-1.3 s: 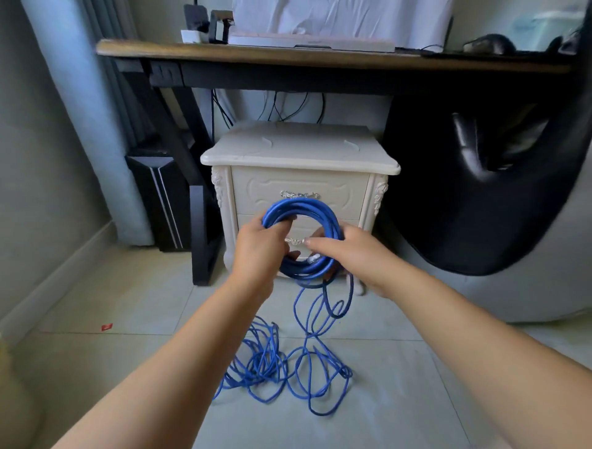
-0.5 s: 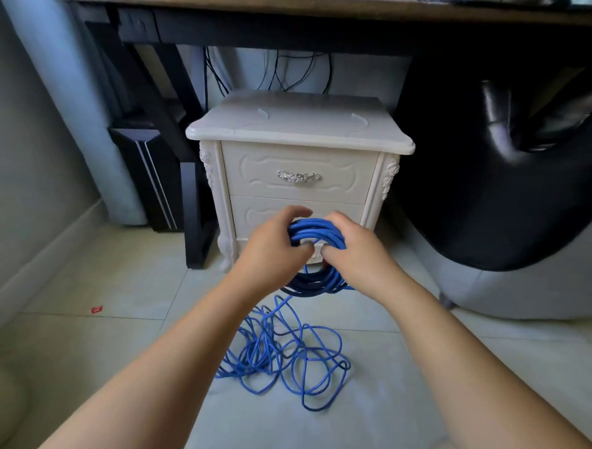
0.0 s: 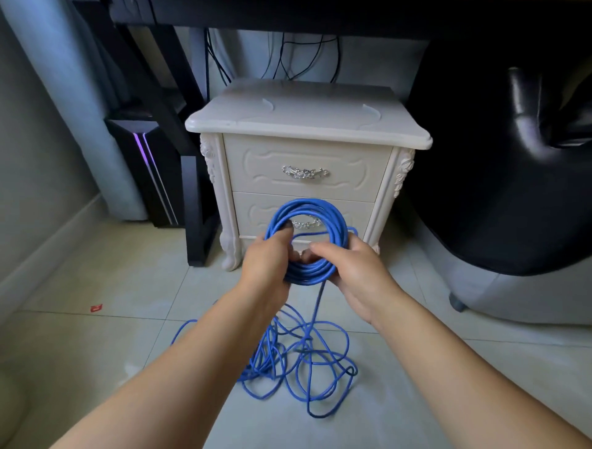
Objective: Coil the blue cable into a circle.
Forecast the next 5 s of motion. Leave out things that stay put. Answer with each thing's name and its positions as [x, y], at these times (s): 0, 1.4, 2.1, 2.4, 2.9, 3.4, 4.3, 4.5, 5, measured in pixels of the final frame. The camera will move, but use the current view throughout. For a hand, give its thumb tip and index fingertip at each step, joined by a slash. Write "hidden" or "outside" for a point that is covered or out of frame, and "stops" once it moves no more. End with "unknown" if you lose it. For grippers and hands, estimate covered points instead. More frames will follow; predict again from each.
blue cable: [309, 272] [312, 271] [319, 273] [310, 305] [306, 273] [314, 270] [310, 279] [300, 277] [320, 282]
left hand: [293, 228]/[293, 236] [294, 223]/[295, 227] [309, 232]/[304, 235] [305, 248]/[314, 229] [282, 228]/[294, 221] [307, 235]/[303, 226] [293, 225]/[304, 223] [284, 227]/[292, 224] [310, 240]/[304, 204]
right hand: [311, 248]/[314, 245] [319, 240]/[324, 236] [337, 246]/[328, 222] [324, 262]/[303, 243] [309, 245]/[321, 241] [327, 255]/[325, 235] [311, 236]/[322, 226] [298, 251]/[311, 232] [341, 250]/[332, 240]

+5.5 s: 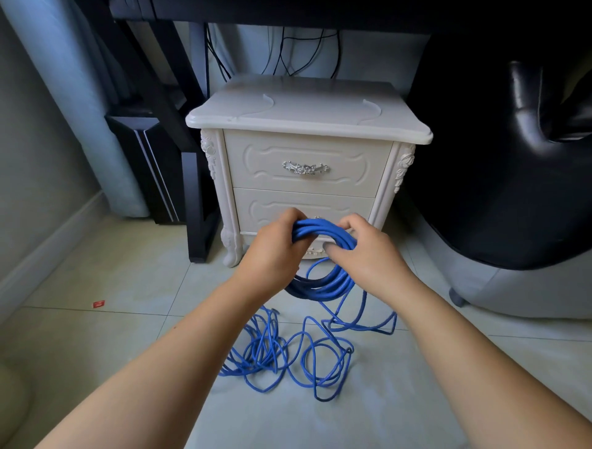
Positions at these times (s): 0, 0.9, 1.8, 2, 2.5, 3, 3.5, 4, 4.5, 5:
blue cable: [319, 287] [325, 271] [309, 266] [316, 272] [317, 290] [307, 266] [320, 275] [318, 278] [327, 260] [357, 241]
left hand: [313, 226]/[308, 224] [313, 232]/[310, 227] [293, 219]/[294, 221] [304, 227]/[302, 237] [311, 246]/[326, 223] [291, 212]/[293, 217] [314, 232]/[312, 201] [306, 222]/[310, 212] [327, 222]/[319, 213] [300, 226]/[298, 235]
right hand: [326, 242]/[332, 234] [345, 245]/[339, 226] [312, 239]/[321, 233] [318, 251]/[334, 243] [328, 253]/[318, 238] [307, 248]/[320, 243] [341, 247]/[328, 232] [323, 246]/[325, 236] [341, 235]/[344, 223] [358, 227]/[362, 218]

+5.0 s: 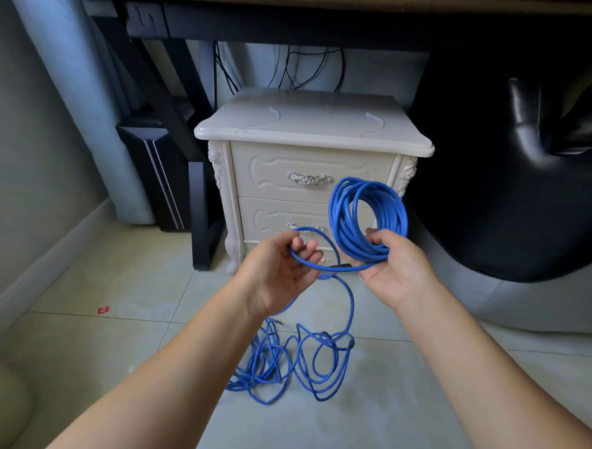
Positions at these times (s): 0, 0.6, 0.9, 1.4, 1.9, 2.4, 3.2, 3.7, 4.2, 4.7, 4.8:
blue cable: [359, 252] [328, 309] [320, 290] [332, 278] [322, 309] [308, 270] [326, 294] [311, 284] [313, 275] [361, 248] [356, 249]
left hand: [303, 237]/[301, 245] [326, 260]/[332, 226] [309, 228]/[310, 233] [318, 236]/[318, 234] [320, 248]/[327, 239] [289, 217]/[292, 218] [313, 263]/[325, 218] [299, 228]/[299, 226] [301, 225]/[299, 224] [334, 263]/[339, 274] [348, 275]/[357, 273]
right hand: [360, 238]/[364, 229] [343, 262]/[330, 257] [325, 254]/[327, 244] [342, 250]/[341, 241] [330, 257]/[328, 240] [310, 237]/[323, 246] [339, 263]/[330, 246] [318, 254]/[326, 244] [325, 252]/[335, 249] [357, 237]/[361, 230] [352, 240]/[358, 237]

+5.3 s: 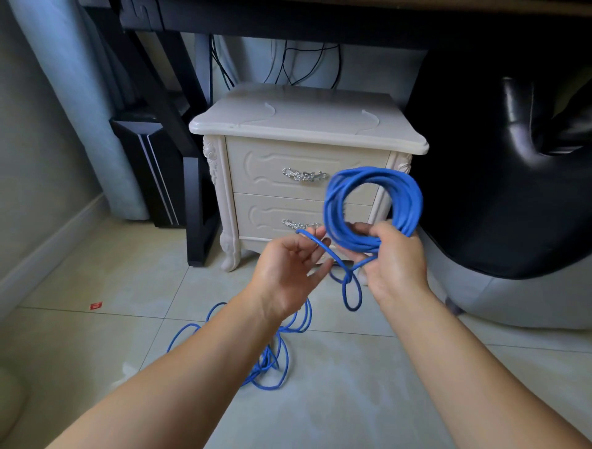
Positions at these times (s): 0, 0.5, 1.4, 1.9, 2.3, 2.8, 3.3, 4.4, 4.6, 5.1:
blue cable: [359, 243] [313, 312] [285, 282] [289, 276] [311, 277] [300, 285] [311, 270] [297, 276] [294, 273] [304, 277]
left hand: [321, 251]/[326, 233] [334, 248]/[328, 225] [291, 209]/[290, 208] [277, 197]/[280, 202] [306, 232]/[305, 219] [292, 235]/[299, 231] [304, 232]/[301, 240] [283, 221]/[284, 218] [279, 221]/[280, 219] [294, 234]/[292, 223]
right hand: [369, 237]/[367, 226] [334, 279]/[318, 263] [343, 206]/[326, 216] [298, 240]/[317, 208] [333, 241]/[320, 216] [311, 242]/[316, 217] [323, 247]/[329, 238] [304, 231]/[316, 241] [296, 234]/[309, 237] [315, 257]/[319, 246]

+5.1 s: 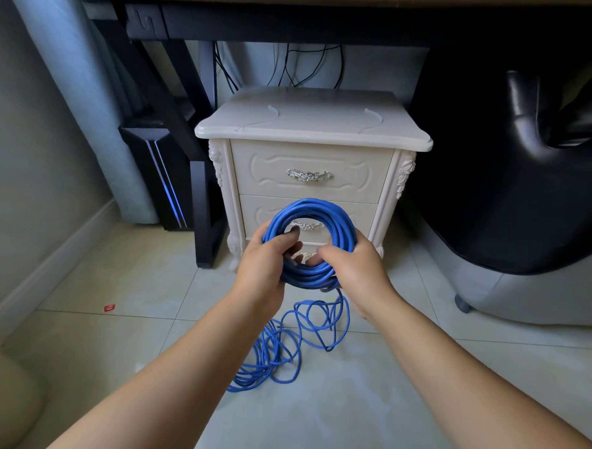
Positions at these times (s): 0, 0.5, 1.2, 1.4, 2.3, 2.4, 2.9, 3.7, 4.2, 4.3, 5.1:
blue cable: [309, 276] [318, 290] [306, 270] [310, 271] [304, 268] [298, 266] [315, 272] [295, 269] [318, 278] [321, 278] [310, 289]
left hand: [298, 233]/[296, 223] [307, 248]/[310, 240] [287, 224]/[290, 218] [291, 229]/[293, 231] [298, 223]/[297, 215] [292, 219]/[290, 210] [305, 234]/[303, 236] [289, 224]/[283, 220] [307, 227]/[304, 230] [311, 229]/[309, 231] [300, 239]/[303, 234]
right hand: [319, 256]/[324, 245] [330, 256]/[325, 241] [306, 241]/[323, 235] [312, 243]/[322, 239] [311, 245]/[317, 235] [303, 247]/[315, 241] [321, 251]/[331, 239] [308, 245]/[319, 240] [324, 228]/[329, 219] [333, 230]/[332, 218] [311, 242]/[321, 215]

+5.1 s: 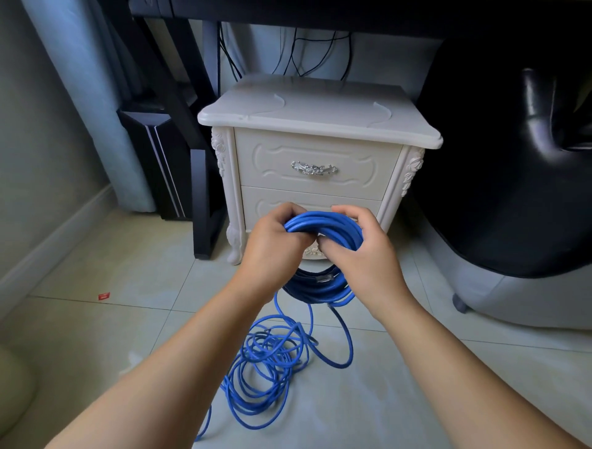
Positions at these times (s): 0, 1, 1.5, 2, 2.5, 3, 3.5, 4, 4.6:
blue cable: [316, 286] [305, 271] [320, 272] [311, 294] [305, 274] [323, 275] [317, 286] [380, 233] [346, 282]
left hand: [306, 234]/[311, 228] [286, 224]/[286, 217] [308, 228]/[308, 224] [305, 243]/[323, 223] [292, 215]/[297, 207] [324, 234]/[315, 209] [307, 239]/[327, 225] [350, 270]/[354, 311] [324, 233]/[328, 201]
right hand: [319, 238]/[330, 209] [354, 205]/[327, 197] [333, 251]/[340, 233] [319, 254]/[317, 229] [303, 245]/[324, 232] [343, 243]/[339, 231] [321, 255]/[324, 240] [396, 208]/[390, 211] [358, 251]/[358, 254]

